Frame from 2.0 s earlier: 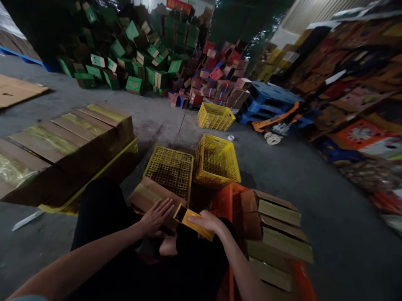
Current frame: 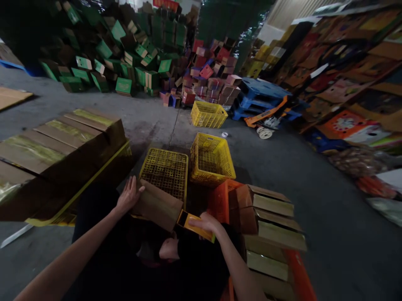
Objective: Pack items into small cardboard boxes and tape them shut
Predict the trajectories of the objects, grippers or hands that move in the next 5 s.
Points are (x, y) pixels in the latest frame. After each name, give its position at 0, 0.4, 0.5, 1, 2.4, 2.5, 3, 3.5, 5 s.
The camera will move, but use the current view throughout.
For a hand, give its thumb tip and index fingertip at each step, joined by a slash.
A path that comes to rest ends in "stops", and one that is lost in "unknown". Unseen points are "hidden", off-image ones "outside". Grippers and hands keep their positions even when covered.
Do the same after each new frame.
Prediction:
small brown cardboard box: (156, 206) (155, 206) (155, 206) (157, 209) (151, 210) (152, 209) (149, 213) (147, 213) (138, 197)
yellow tape dispenser: (196, 226) (196, 226) (198, 224) (196, 219) (183, 221) (186, 224) (182, 227) (177, 225) (182, 223)

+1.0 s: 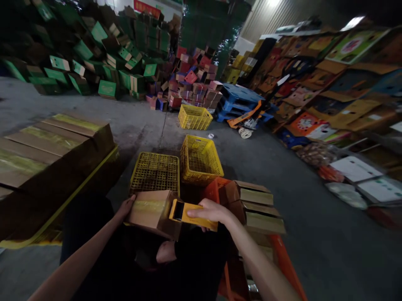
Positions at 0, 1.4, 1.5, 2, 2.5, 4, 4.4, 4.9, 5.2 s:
small brown cardboard box: (153, 212) (150, 212) (150, 211) (148, 216) (146, 216) (136, 201) stops
yellow tape dispenser: (193, 215) (182, 218) (185, 220) (181, 224) (176, 222) (181, 221) (185, 219) (170, 215) (172, 209)
left hand: (139, 193)/(139, 200) (148, 219)/(157, 202) (147, 220)/(157, 202) (140, 229)/(151, 210) (143, 248)/(154, 210) (140, 235)/(155, 200) (139, 231)/(155, 202) (138, 235)/(153, 206) (138, 226)/(153, 202)
right hand: (187, 214)/(197, 223) (180, 214)/(185, 226) (182, 217)/(187, 228) (179, 221)/(185, 231) (171, 220)/(180, 227) (179, 219)/(184, 227) (181, 216)/(186, 225) (164, 212)/(172, 217) (161, 203)/(170, 210)

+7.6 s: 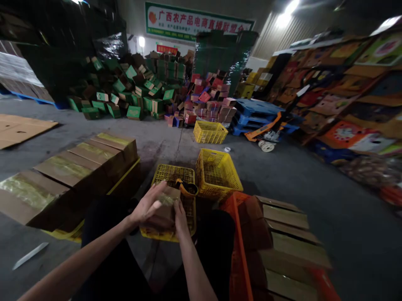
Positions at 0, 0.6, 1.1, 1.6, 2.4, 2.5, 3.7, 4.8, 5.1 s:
small brown cardboard box: (161, 208) (165, 206) (168, 210) stops
left hand: (159, 201)/(163, 182) (178, 225)/(174, 200) (181, 221)/(180, 207) (166, 218)/(162, 202) (164, 219)/(162, 205) (162, 218)/(160, 204) (162, 212)/(160, 200) (152, 206)/(148, 196) (161, 210)/(160, 198)

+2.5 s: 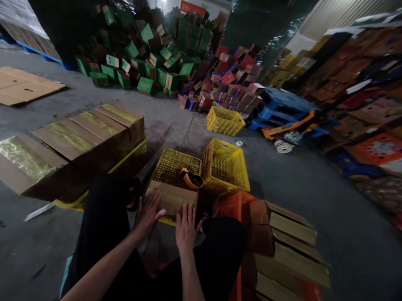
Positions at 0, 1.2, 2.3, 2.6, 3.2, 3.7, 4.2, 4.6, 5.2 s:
left hand: (164, 209)/(163, 194) (164, 203)/(164, 190) (155, 195)/(151, 184) (164, 201)/(164, 188) (163, 200)/(161, 186) (155, 194)/(152, 184) (141, 186)/(149, 187) (141, 186)/(150, 186) unknown
right hand: (179, 214)/(185, 204) (171, 205)/(174, 194) (174, 207)/(180, 196) (161, 204)/(161, 190) (185, 205)/(188, 196) (184, 205)/(189, 196) (154, 199)/(160, 189) (149, 198)/(147, 186) (161, 213)/(161, 200)

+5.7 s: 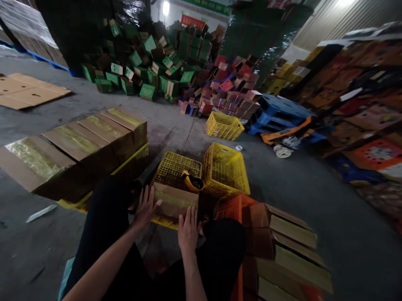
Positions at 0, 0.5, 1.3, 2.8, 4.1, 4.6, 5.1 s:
left hand: (160, 200)/(153, 187) (168, 211)/(171, 200) (165, 208)/(165, 196) (159, 201)/(157, 188) (180, 212)/(181, 197) (155, 196)/(151, 185) (155, 199)/(148, 187)
right hand: (182, 215)/(190, 206) (175, 214)/(182, 205) (176, 214)/(178, 204) (183, 205)/(187, 197) (189, 200)/(195, 195) (189, 200)/(196, 195) (187, 203)/(195, 198)

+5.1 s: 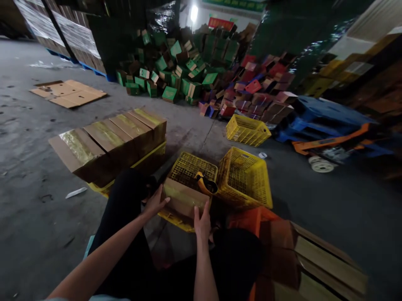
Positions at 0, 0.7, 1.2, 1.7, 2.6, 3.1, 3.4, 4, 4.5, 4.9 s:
left hand: (167, 197)/(161, 184) (161, 189)/(161, 181) (162, 190)/(158, 179) (173, 199)/(172, 186) (191, 221)/(196, 199) (173, 197)/(169, 183) (167, 189)/(166, 182) (162, 185)/(167, 183) (169, 194)/(168, 184) (170, 194)/(164, 185)
right hand: (198, 206)/(207, 202) (204, 202)/(208, 200) (196, 201)/(204, 199) (207, 208)/(209, 204) (209, 205)/(206, 206) (209, 206)/(209, 205) (182, 204)/(189, 198) (166, 195)/(167, 183) (193, 208)/(199, 200) (209, 209)/(210, 209)

